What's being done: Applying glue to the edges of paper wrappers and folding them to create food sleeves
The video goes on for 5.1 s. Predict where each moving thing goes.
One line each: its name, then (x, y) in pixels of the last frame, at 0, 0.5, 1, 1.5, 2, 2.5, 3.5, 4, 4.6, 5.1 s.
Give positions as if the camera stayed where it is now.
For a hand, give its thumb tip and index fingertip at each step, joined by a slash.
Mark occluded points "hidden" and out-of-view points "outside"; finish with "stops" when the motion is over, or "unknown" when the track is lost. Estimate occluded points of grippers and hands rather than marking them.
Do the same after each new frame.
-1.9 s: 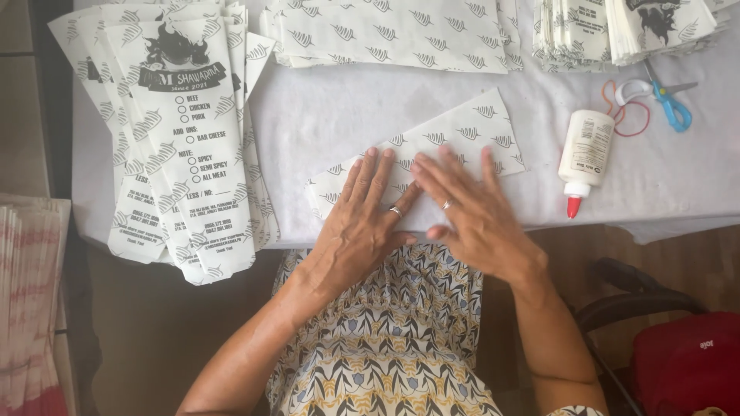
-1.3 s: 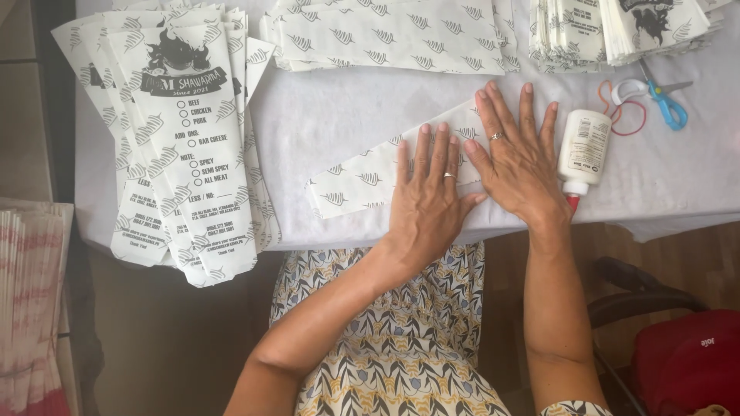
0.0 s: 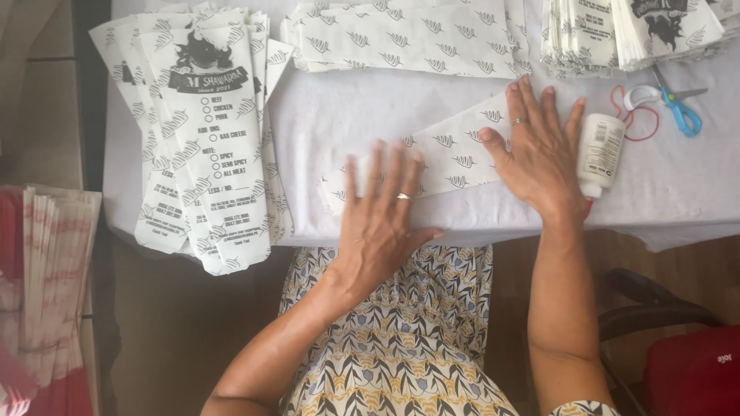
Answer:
white glue bottle with red tip: (599, 159) (599, 159) (599, 159) (590, 172) (618, 156) stops
printed paper wrapper: (430, 155) (433, 38) (396, 43) stops
printed paper wrapper: (216, 141) (336, 163) (430, 150) (431, 152) (433, 156) (449, 227) (444, 206) (412, 170) stops
left hand: (447, 233)/(420, 156) (277, 195)/(279, 202) (247, 177)/(255, 150) (394, 185)/(401, 169) (426, 234)/(405, 177) (398, 230)/(400, 210) (395, 199)/(400, 197) (376, 207)/(391, 195) (372, 208)/(388, 197) (380, 209)/(402, 196)
right hand: (482, 127)/(513, 86) (449, 91)/(448, 45) (489, 176)/(466, 169) (592, 174)/(615, 145) (626, 165)/(663, 133) (570, 226)/(549, 182) (550, 203)/(561, 204) (491, 201)/(492, 203) stops

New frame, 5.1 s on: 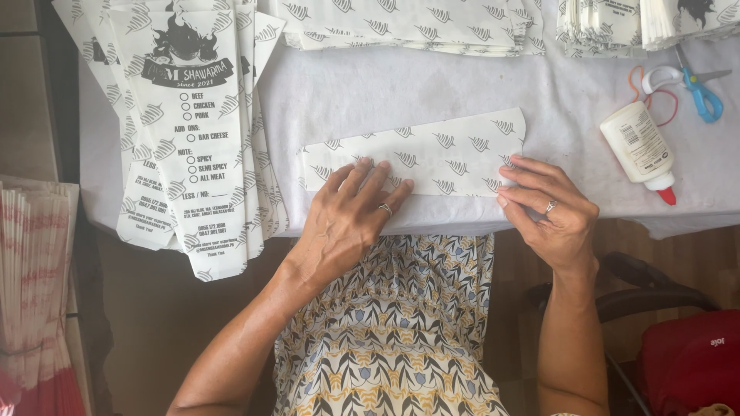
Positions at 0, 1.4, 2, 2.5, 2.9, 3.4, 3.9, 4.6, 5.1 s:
white glue bottle with red tip: (639, 147) (639, 147) (639, 147) (639, 147) (639, 147) (639, 147) (639, 147) (640, 135) (659, 159)
printed paper wrapper: (416, 158) (417, 156) (411, 156) (419, 156) (421, 155) (412, 152) (420, 150) (432, 150) (440, 154)
left hand: (383, 197)/(407, 184) (397, 209)/(420, 181) (472, 160)/(472, 162) (340, 150)/(319, 113) (426, 175)/(409, 123) (400, 184)/(365, 117) (400, 185)/(368, 119) (400, 181)/(426, 159) (400, 184)/(431, 171)
right hand: (498, 189)/(498, 189) (458, 187)/(496, 106) (468, 188)/(495, 109) (460, 187)/(500, 106) (459, 189)/(498, 106) (409, 234)/(419, 114) (458, 231)/(497, 127) (632, 158)/(679, 125) (647, 168)/(666, 160)

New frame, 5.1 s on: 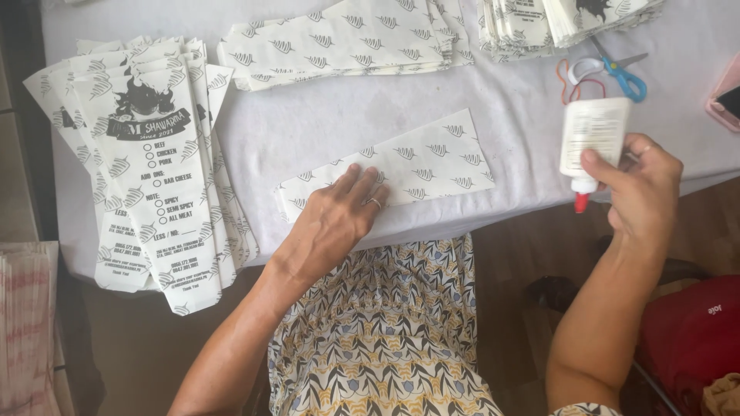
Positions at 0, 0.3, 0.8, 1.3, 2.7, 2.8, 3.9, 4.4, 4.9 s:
white glue bottle with red tip: (592, 144) (619, 179) (568, 186) (581, 179) (514, 159) (551, 154) (574, 147) stops
printed paper wrapper: (391, 169) (397, 172) (400, 169) (398, 170) (392, 175) (398, 175) (397, 172) (396, 175) (387, 203)
left hand: (356, 201)/(381, 186) (374, 197)/(392, 186) (374, 164)/(375, 178) (384, 161)/(374, 163) (384, 188)/(369, 186) (384, 205)/(379, 182) (345, 245)/(299, 196) (396, 238)/(409, 199) (344, 227)/(356, 228)
right hand: (584, 155)/(600, 145) (617, 184)/(630, 163) (558, 191)/(591, 186) (574, 182)/(608, 176) (525, 162)/(562, 139) (571, 148)/(594, 140) (462, 218)/(492, 159) (408, 226)/(410, 155) (449, 72)/(451, 39)

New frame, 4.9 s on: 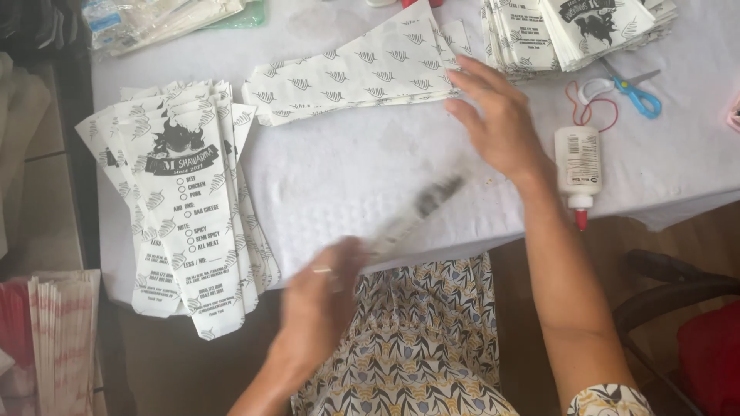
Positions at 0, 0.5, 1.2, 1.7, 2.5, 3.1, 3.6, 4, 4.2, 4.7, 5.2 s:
white glue bottle with red tip: (577, 168) (577, 168) (580, 174) (630, 175) (571, 150) (571, 150) (571, 150) (571, 150) (571, 150) (571, 150) (583, 176)
printed paper wrapper: (393, 229) (353, 91) (356, 78) stops
printed paper wrapper: (194, 214) (189, 223) (409, 190) (405, 188) (437, 234) (440, 238) (440, 196) (402, 189) (402, 190) (404, 191) (410, 190)
left hand: (352, 252)/(365, 252) (166, 249)/(162, 243) (389, 224)/(386, 199) (355, 210)/(381, 202) (403, 264)/(402, 255) (398, 243)/(399, 229) (383, 214)/(394, 207) (375, 232)/(389, 221) (376, 232)/(389, 221) (379, 229)/(388, 222) (375, 220)/(384, 218)
right hand: (449, 101)/(450, 70) (419, 110)/(394, 102) (580, 177)/(643, 145) (624, 186)/(650, 154) (517, 262)/(506, 211) (515, 202)/(521, 190) (537, 187)/(534, 189) (479, 206)/(475, 206) (479, 207)/(473, 206) (487, 209)/(483, 203) (573, 186)/(595, 172)

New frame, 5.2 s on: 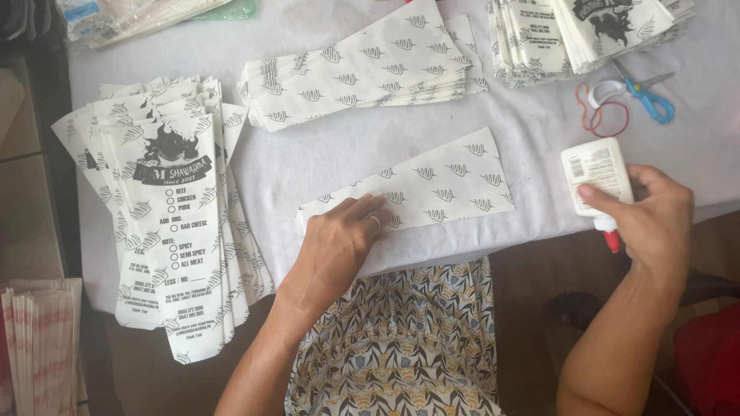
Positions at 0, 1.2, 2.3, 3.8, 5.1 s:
white glue bottle with red tip: (597, 185) (520, 211) (453, 224) (579, 178) (579, 178)
left hand: (374, 223)/(383, 221) (368, 200)/(364, 202) (355, 199)/(358, 198) (405, 261)/(405, 218) (452, 212)/(445, 171)
right hand: (580, 189)/(603, 175) (516, 218)/(554, 210) (453, 228)/(488, 211) (465, 227)/(458, 211) (449, 198)/(442, 145)

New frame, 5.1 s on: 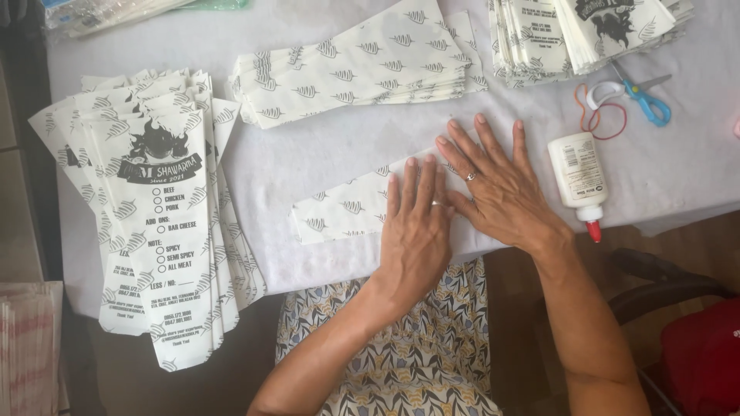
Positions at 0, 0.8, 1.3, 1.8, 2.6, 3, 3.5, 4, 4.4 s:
white glue bottle with red tip: (578, 177) (578, 177) (578, 177) (578, 177) (578, 177) (578, 177) (585, 181) (585, 162) (607, 169)
printed paper wrapper: (399, 199) (393, 184) (399, 189) (396, 193) (347, 68) (349, 74) stops
printed paper wrapper: (168, 233) (168, 233) (168, 233) (168, 233) (162, 217) (407, 164) (410, 183) stops
left hand: (447, 209)/(442, 168) (423, 288)/(394, 204) (390, 259)/(368, 209) (377, 255)/(331, 215) (121, 238)/(80, 237) (202, 241)/(209, 231) (355, 231)/(372, 207) (353, 215)/(362, 215) (352, 184)/(349, 192)
right hand: (445, 194)/(439, 140) (419, 297)/(398, 199) (473, 257)/(480, 186) (485, 234)/(494, 182) (405, 96)/(392, 68) (437, 177)/(417, 179) (573, 190)/(600, 168) (579, 177)/(614, 141) (582, 177)/(609, 160)

